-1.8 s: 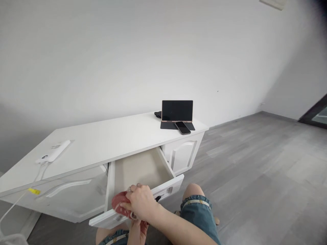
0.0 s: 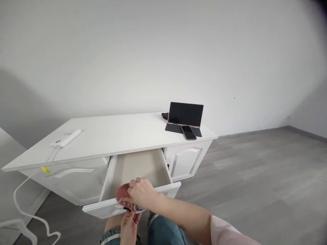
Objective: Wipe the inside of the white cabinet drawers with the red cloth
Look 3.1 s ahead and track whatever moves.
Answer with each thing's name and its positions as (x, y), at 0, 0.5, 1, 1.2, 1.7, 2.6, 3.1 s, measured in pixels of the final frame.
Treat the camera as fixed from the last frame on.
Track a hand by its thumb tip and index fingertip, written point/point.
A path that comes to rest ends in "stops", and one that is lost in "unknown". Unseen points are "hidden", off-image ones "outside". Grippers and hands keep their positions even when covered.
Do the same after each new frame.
red patterned cloth: (125, 195) (100, 205) (122, 202) (151, 195) (166, 195) (110, 217) (124, 201)
white drawer with black handle: (134, 194) (135, 193) (136, 192) (137, 195) (138, 194) (139, 193) (139, 189)
right hand: (120, 205)/(132, 193) (107, 214)/(99, 207) (129, 218)/(130, 216) (151, 207)/(149, 204) (168, 202)/(165, 204) (108, 234)/(104, 226) (124, 215)/(124, 210)

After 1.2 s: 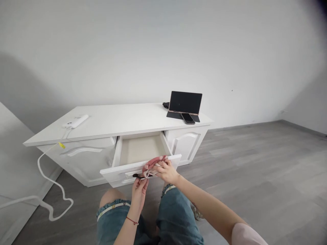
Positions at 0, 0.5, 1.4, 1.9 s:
red patterned cloth: (154, 165) (167, 170) (119, 183) (132, 169)
left hand: (145, 178)/(142, 174) (143, 174)/(142, 175) (110, 201)/(107, 204) (142, 178)/(141, 172)
right hand: (155, 173)/(153, 173) (169, 175)/(166, 176) (119, 194)/(115, 190) (133, 179)/(132, 177)

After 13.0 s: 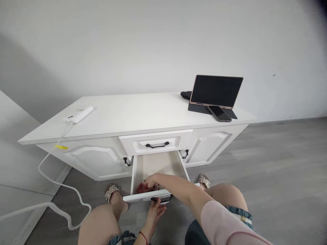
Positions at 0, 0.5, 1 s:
red patterned cloth: (145, 188) (136, 194) (154, 192)
right hand: (150, 192)/(147, 194) (143, 203)/(136, 194) (159, 202)/(151, 192)

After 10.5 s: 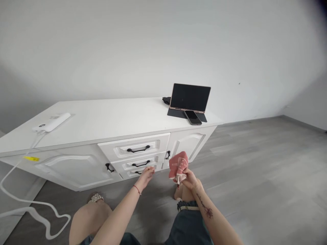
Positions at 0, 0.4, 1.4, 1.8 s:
red patterned cloth: hidden (169, 191) (162, 178) (165, 185)
left hand: (152, 166)/(149, 170) (161, 185)/(159, 179) (152, 169)/(156, 165) (163, 176)/(159, 169)

